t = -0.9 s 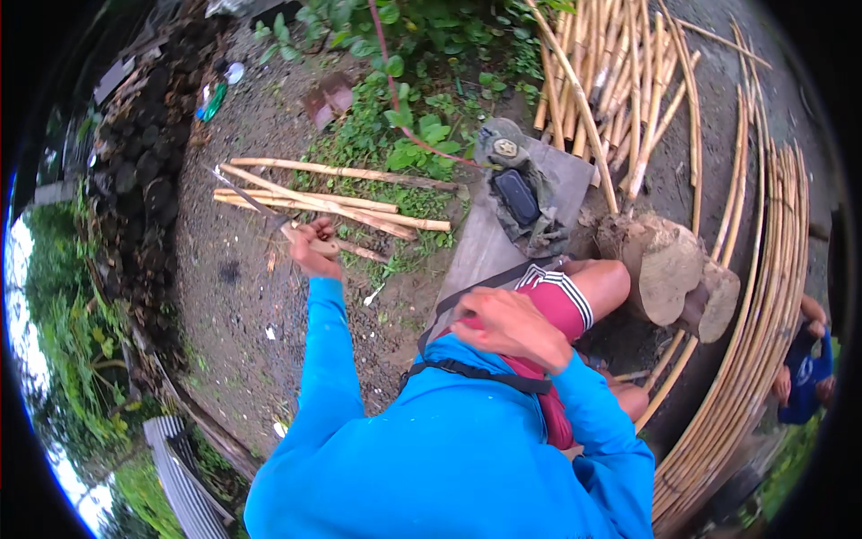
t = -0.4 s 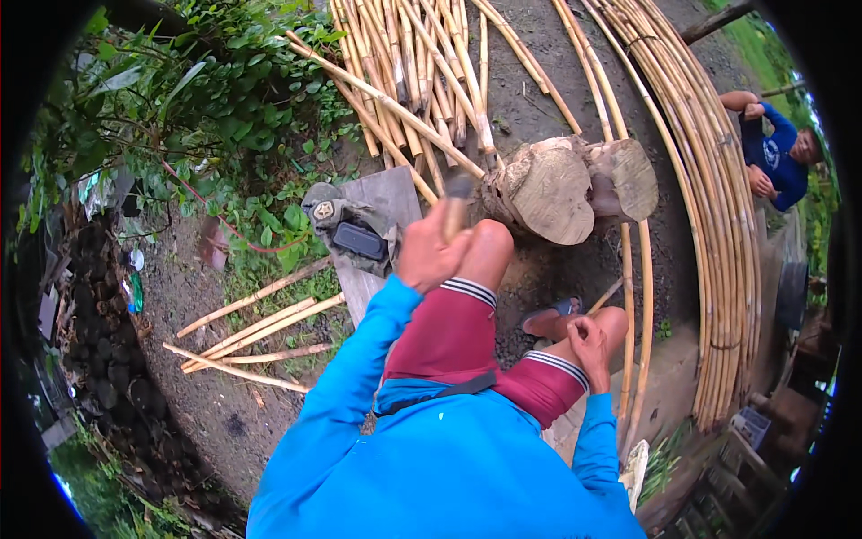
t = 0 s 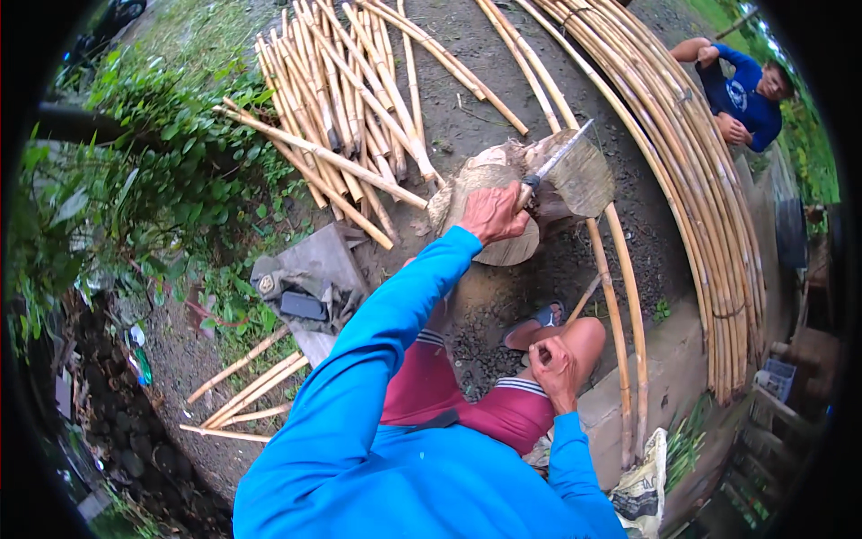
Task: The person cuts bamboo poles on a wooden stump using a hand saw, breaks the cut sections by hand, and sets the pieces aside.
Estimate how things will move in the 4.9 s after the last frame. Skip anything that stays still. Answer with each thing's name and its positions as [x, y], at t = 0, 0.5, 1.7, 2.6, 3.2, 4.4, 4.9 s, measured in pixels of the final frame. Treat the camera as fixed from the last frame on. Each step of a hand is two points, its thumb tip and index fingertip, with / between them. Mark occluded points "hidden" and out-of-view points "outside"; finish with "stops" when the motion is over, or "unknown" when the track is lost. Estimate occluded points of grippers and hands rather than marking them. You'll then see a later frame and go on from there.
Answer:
bamboo pole: [323, 152] [323, 152] [277, 173] [267, 277] [266, 79] [636, 320] [631, 302]
left hand: [523, 215]/[507, 200] [398, 164]/[399, 170] [339, 212]/[344, 223] [410, 386]/[418, 396] [391, 170]/[432, 216] [516, 255]/[496, 280] [567, 266]/[550, 287]
right hand: [533, 349]/[538, 352] [577, 349]/[580, 345] [553, 356]/[561, 358] [642, 291]/[640, 301] [570, 178]/[549, 198] [692, 440]/[690, 435] [758, 339]/[759, 325]

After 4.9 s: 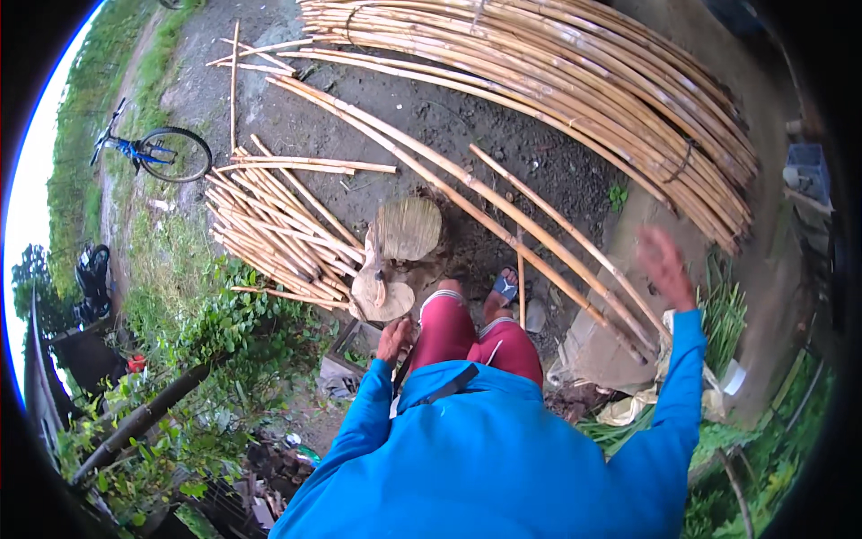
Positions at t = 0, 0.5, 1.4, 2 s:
left hand: [406, 320]/[411, 330] [377, 293]/[386, 307] [419, 365]/[421, 371] [422, 394]/[422, 391]

